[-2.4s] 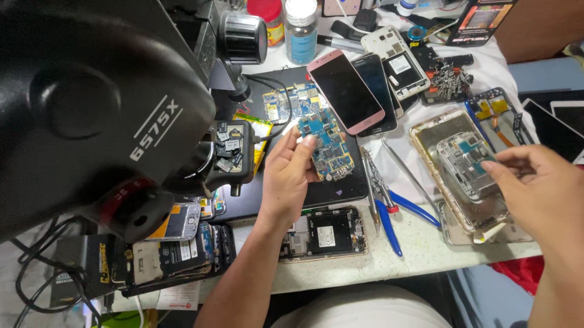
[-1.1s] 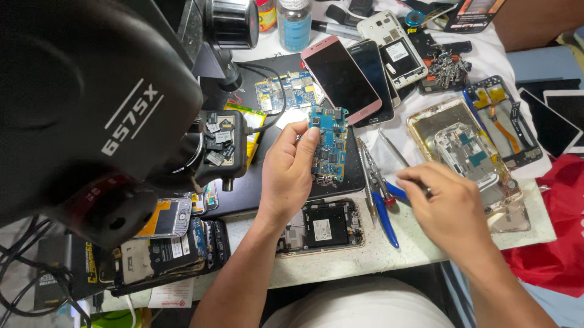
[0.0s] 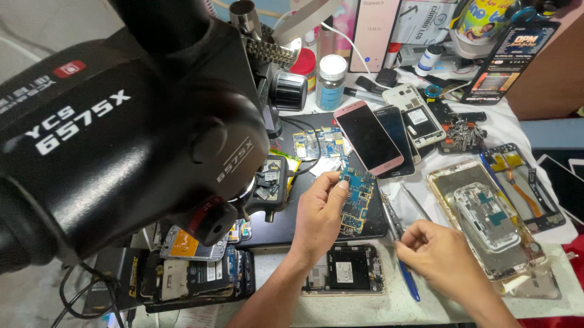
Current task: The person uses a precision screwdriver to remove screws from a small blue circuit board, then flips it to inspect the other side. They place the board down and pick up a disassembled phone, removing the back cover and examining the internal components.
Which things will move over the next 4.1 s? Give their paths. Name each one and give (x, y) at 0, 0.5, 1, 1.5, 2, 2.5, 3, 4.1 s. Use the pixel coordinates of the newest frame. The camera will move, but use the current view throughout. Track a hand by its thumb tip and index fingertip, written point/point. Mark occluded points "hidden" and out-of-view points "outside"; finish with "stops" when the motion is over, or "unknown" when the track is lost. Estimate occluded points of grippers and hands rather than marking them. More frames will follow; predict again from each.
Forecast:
metal tweezers: (422, 210) (420, 206) (422, 208) (421, 206) (408, 217) (390, 208) stops
left hand: (344, 183)/(350, 181) (344, 186)/(356, 188) (346, 188)/(355, 189) (344, 187)/(354, 188) (348, 187)/(358, 185) (354, 190)/(366, 187) stops
right hand: (395, 246)/(406, 250) (418, 215)/(425, 207) (418, 208)/(424, 205) (420, 208)/(423, 195) (402, 222)/(406, 211) (386, 212)/(391, 203) (387, 210)/(392, 198) (391, 210)/(395, 202)

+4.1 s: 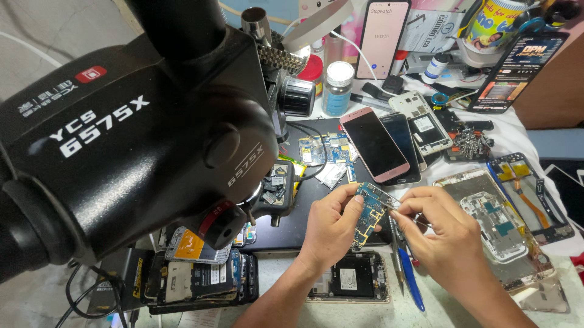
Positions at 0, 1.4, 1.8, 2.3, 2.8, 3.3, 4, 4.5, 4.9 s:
metal tweezers: (401, 212) (402, 209) (402, 206) (406, 197) (405, 192) (407, 213) (405, 218) (405, 218) (406, 208)
left hand: (361, 197)/(373, 194) (365, 202)/(359, 195) (368, 207)/(359, 197) (370, 210)/(362, 200) (367, 207)/(361, 198) (362, 199)/(356, 192) stops
right hand: (398, 215)/(402, 208) (401, 216)/(408, 209) (406, 216)/(411, 209) (409, 207)/(411, 197) (405, 198)/(410, 186) (400, 217)/(404, 212) (394, 217)/(401, 213) (396, 218)/(402, 214) (400, 221)/(401, 212)

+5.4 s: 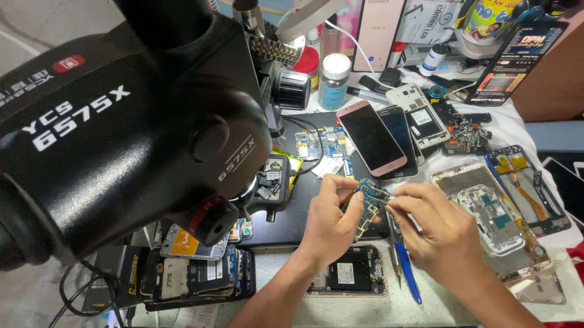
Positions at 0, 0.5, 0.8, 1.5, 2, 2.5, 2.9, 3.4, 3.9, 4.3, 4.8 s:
left hand: (362, 194)/(355, 188) (363, 196)/(356, 187) (368, 202)/(354, 188) (367, 206)/(355, 172) (364, 198)/(353, 172) (366, 196)/(357, 175) (366, 195)/(359, 177) (366, 198)/(361, 179) stops
right hand: (394, 212)/(397, 201) (393, 210)/(396, 201) (396, 211)/(392, 202) (397, 209)/(391, 198) (388, 216)/(383, 202) (389, 210)/(387, 200) (389, 209)/(389, 203) (389, 204)/(390, 197) (390, 201)/(389, 193) stops

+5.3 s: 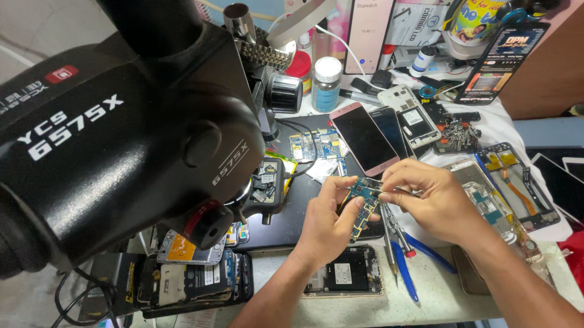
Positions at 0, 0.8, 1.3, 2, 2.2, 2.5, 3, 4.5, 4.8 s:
small blue circuit board: (363, 206) (363, 207) (355, 202) (359, 197) stops
metal tweezers: (393, 190) (394, 190) (399, 191) (384, 211) (384, 211) (378, 212) stops
left hand: (360, 200)/(357, 183) (362, 202)/(360, 184) (351, 194)/(346, 175) (352, 190)/(349, 181) (356, 192)/(355, 183) stops
right hand: (385, 200)/(384, 195) (387, 200)/(386, 196) (399, 200)/(393, 190) (379, 213)/(381, 193) (375, 208)/(373, 193) (372, 209)/(367, 200) (368, 213)/(367, 205) (383, 209)/(369, 195) (378, 215)/(368, 200)

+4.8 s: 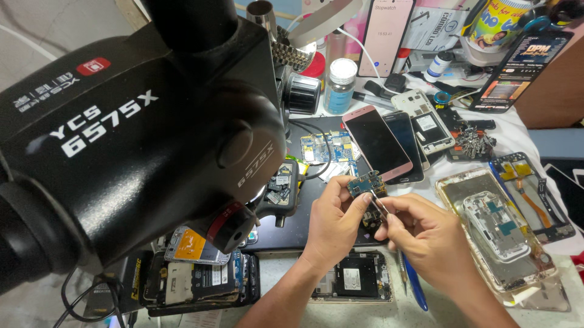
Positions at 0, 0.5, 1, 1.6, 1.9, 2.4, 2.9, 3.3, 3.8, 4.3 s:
right hand: (388, 220)/(378, 204) (383, 223)/(370, 201) (378, 223)/(369, 201) (386, 214)/(378, 198) (377, 220)/(368, 208) (375, 216)/(368, 204) stops

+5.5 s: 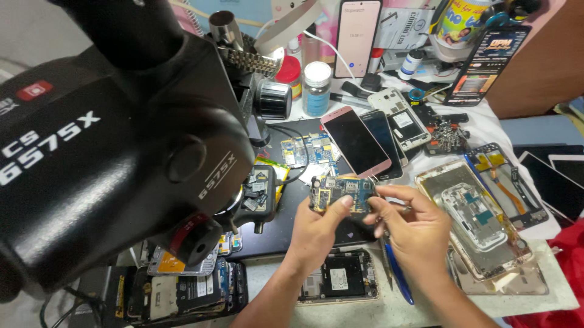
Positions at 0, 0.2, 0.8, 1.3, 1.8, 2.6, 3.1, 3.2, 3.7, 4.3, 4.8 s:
left hand: (349, 198)/(355, 179) (342, 195)/(354, 189) (346, 197)/(357, 192) (345, 198)/(356, 194) (345, 200)/(357, 195) (351, 203)/(361, 197) (352, 204)/(360, 198) (352, 206)/(361, 200) (357, 205)/(362, 198) (361, 207)/(361, 204) (363, 207)/(362, 202)
right hand: (375, 204)/(379, 190) (389, 208)/(387, 195) (390, 215)/(383, 201) (388, 216)/(385, 203) (389, 217)/(386, 206) (392, 215)/(388, 206) (396, 213)/(391, 208) (393, 210)/(387, 207) (391, 210)/(384, 204) (383, 214)/(380, 212) (385, 211)/(384, 209)

